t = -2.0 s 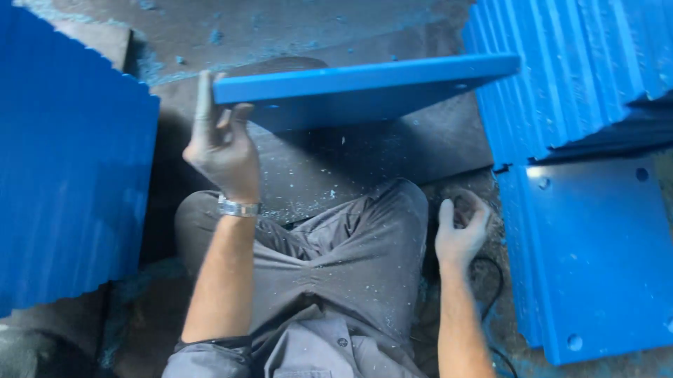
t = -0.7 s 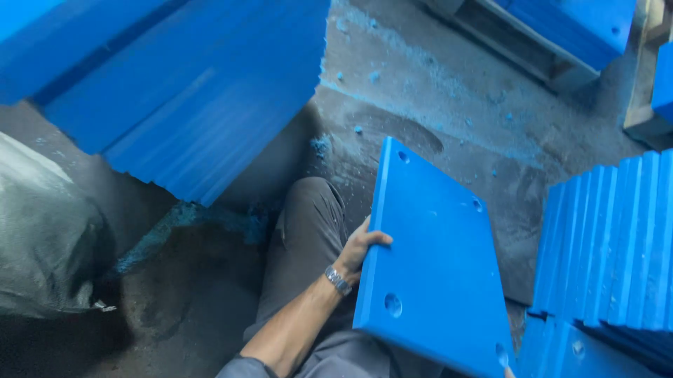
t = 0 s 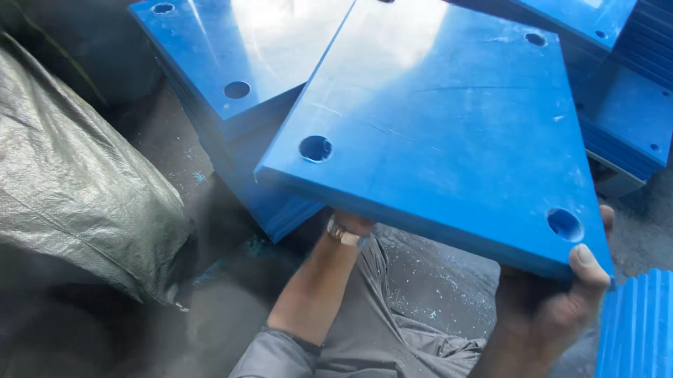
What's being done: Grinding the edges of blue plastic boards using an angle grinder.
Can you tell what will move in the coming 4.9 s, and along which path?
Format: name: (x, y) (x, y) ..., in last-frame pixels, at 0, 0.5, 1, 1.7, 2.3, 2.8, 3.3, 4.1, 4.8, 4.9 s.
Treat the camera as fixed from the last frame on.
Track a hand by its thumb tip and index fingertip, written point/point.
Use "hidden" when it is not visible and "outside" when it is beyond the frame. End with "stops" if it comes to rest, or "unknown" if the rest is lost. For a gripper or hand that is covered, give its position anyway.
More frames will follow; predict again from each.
blue plastic board with corner holes: (431, 131) (266, 57) (275, 7) (270, 1) (294, 22) hidden hidden hidden hidden hidden
left hand: (341, 168)/(377, 160) (257, 223)/(225, 174) (247, 120)/(208, 83) (260, 107)/(230, 75) (289, 182)/(267, 168) (443, 335)/(441, 321) outside outside outside (573, 369)/(566, 346)
right hand: (578, 261)/(599, 216) (313, 198)/(373, 146) (404, 74)/(467, 45) (383, 49)/(423, 22) (388, 220)/(397, 208) outside outside outside outside outside

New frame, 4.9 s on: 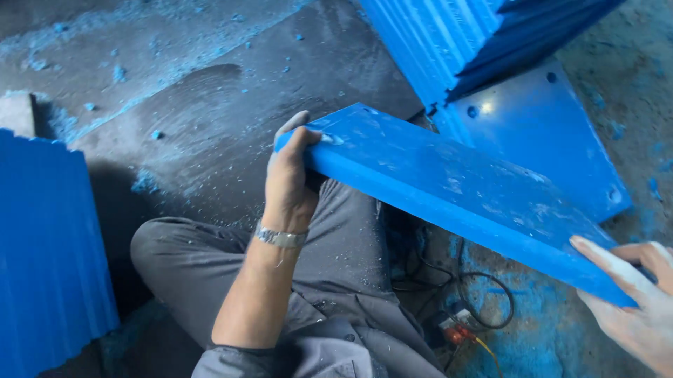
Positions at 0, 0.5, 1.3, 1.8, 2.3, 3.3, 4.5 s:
blue plastic board with corner holes: (447, 194) (280, 139) (257, 131) (235, 137) (238, 137) (251, 146) (250, 146)
gray angle grinder: (415, 190) (415, 190) (416, 195) (417, 198) (417, 196) (414, 134) (405, 141)
left hand: (313, 134)/(307, 113) (140, 172)/(127, 168) (273, 137)/(244, 104) (266, 130)/(239, 104) (270, 127)/(234, 110) (267, 146)/(243, 124) (270, 144)/(244, 125)
right hand: (581, 286)/(575, 242) (400, 123)/(365, 101) (345, 123)/(340, 85) (404, 216)/(437, 210) (406, 204)/(422, 202) (396, 166)/(418, 135) (382, 175)/(410, 139)

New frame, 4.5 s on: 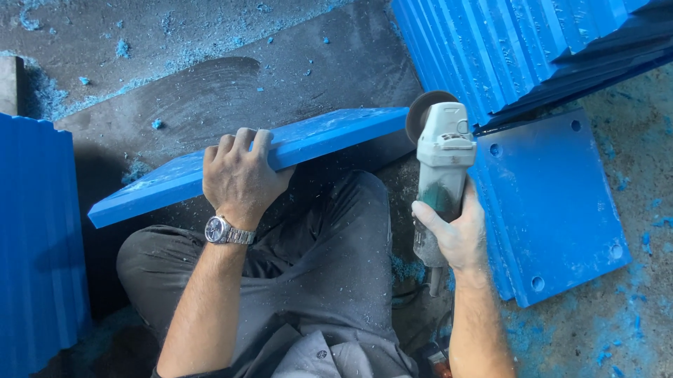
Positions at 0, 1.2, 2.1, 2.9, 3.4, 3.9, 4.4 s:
blue plastic board with corner holes: (263, 155) (281, 157) (273, 153) (271, 153) (271, 155) (274, 157) (283, 153)
gray angle grinder: (442, 176) (433, 182) (380, 191) (286, 214) (195, 255) (264, 231) (207, 267)
left hand: (291, 161)/(266, 140) (199, 185)/(133, 171) (191, 191)/(136, 184) (183, 196)/(131, 187) (183, 194)/(132, 186) (181, 194)/(134, 189) (183, 193)/(140, 183)
right hand: (413, 209)/(442, 171) (411, 207)/(428, 176) (357, 221)/(380, 180) (284, 248)/(305, 205) (208, 286)/(230, 219) (262, 259)/(282, 216) (215, 299)/(235, 234)

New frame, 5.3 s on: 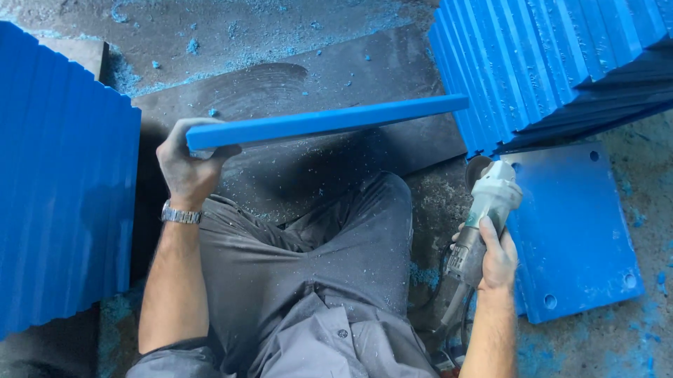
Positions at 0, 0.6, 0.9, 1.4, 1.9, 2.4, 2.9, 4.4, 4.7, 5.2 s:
blue plastic board with corner holes: (328, 122) (278, 76) (323, 93) (330, 115) (328, 123) (323, 123) (323, 124) (323, 117) stops
gray angle grinder: (486, 215) (485, 219) (500, 208) (492, 166) (494, 169) (387, 175) (451, 171) (348, 176) (265, 183) (269, 195)
left hand: (240, 143)/(215, 123) (387, 61)/(398, 32) (399, 87)/(408, 59) (265, 135)/(211, 109) (263, 139)/(224, 119) (266, 141)/(224, 120) (267, 144)/(224, 120) (254, 139)/(216, 118) stops
right hand: (485, 221)/(478, 213) (484, 229)/(481, 217) (486, 230)/(495, 207) (468, 194)/(484, 170) (469, 191)/(487, 169) (379, 219)/(413, 170) (427, 200)/(454, 168) (328, 214)/(359, 169) (258, 236)/(287, 169) (260, 239)/(289, 179)

